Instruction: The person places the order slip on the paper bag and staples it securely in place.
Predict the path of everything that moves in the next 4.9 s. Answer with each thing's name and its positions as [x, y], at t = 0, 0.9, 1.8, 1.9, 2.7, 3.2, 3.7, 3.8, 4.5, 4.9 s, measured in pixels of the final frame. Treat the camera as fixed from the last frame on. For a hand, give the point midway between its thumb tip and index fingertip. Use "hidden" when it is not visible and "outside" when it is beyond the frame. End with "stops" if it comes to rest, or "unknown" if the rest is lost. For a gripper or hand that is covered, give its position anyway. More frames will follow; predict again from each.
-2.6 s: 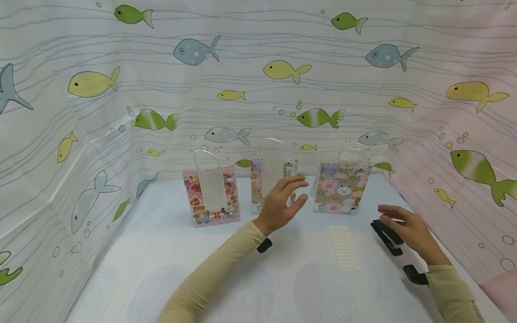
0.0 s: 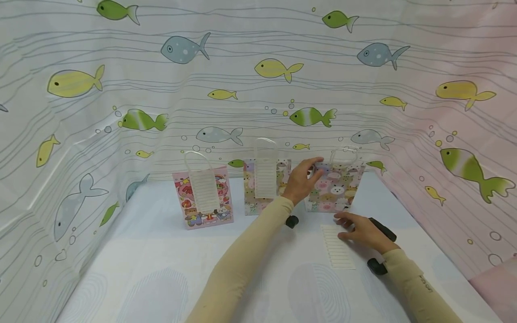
white lined order slip: [338, 247] [336, 245] [331, 225] [332, 225] [329, 203] [327, 195] [326, 192] stops
pastel cartoon animal paper bag: [334, 188] [332, 190] [335, 195] stops
right hand: [332, 227] [336, 225] [339, 210] [340, 209] [340, 193] [340, 183] [345, 176] [346, 173] [343, 177] [343, 178]

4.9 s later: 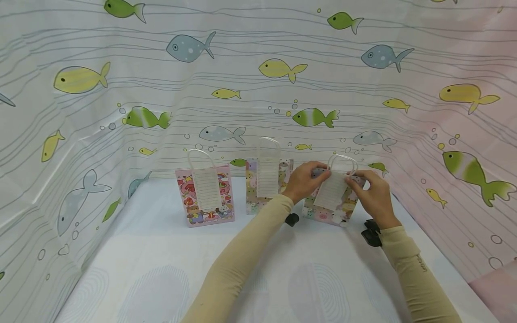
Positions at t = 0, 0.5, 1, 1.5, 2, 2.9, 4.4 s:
right hand: [345, 178] [346, 179] [346, 178] [346, 179] [350, 175] [374, 213] [373, 231]

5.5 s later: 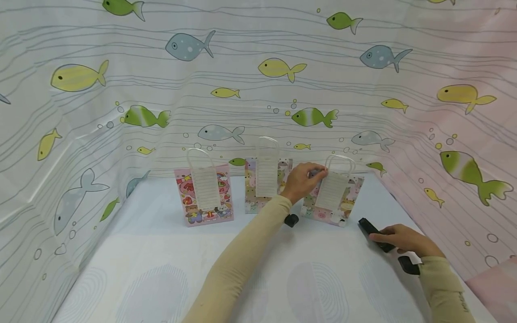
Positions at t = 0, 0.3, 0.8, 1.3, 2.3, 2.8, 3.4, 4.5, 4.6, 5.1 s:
black stapler: [376, 235] [376, 234] [374, 230] [376, 202] [367, 150] [350, 152] [344, 156] [340, 162] stops
right hand: [374, 237] [374, 238] [374, 231] [375, 209] [361, 158] [346, 157] [338, 163] [335, 169] stops

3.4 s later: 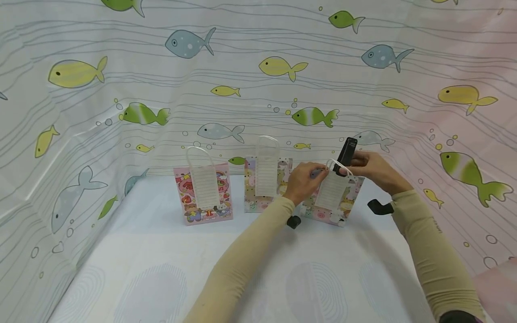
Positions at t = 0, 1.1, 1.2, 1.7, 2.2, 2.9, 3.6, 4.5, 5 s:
black stapler: [345, 156] [341, 162] [341, 162] [340, 162] [340, 162] [340, 159] [349, 153] [376, 165] [376, 185]
right hand: [339, 163] [335, 169] [335, 170] [334, 170] [333, 170] [335, 165] [347, 154] [374, 165] [376, 184]

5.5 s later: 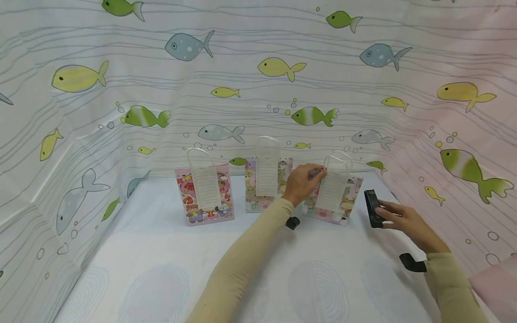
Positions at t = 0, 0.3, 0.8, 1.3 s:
black stapler: [374, 209] [379, 223] [383, 237] [383, 238]
right hand: [376, 207] [381, 220] [385, 234] [384, 232]

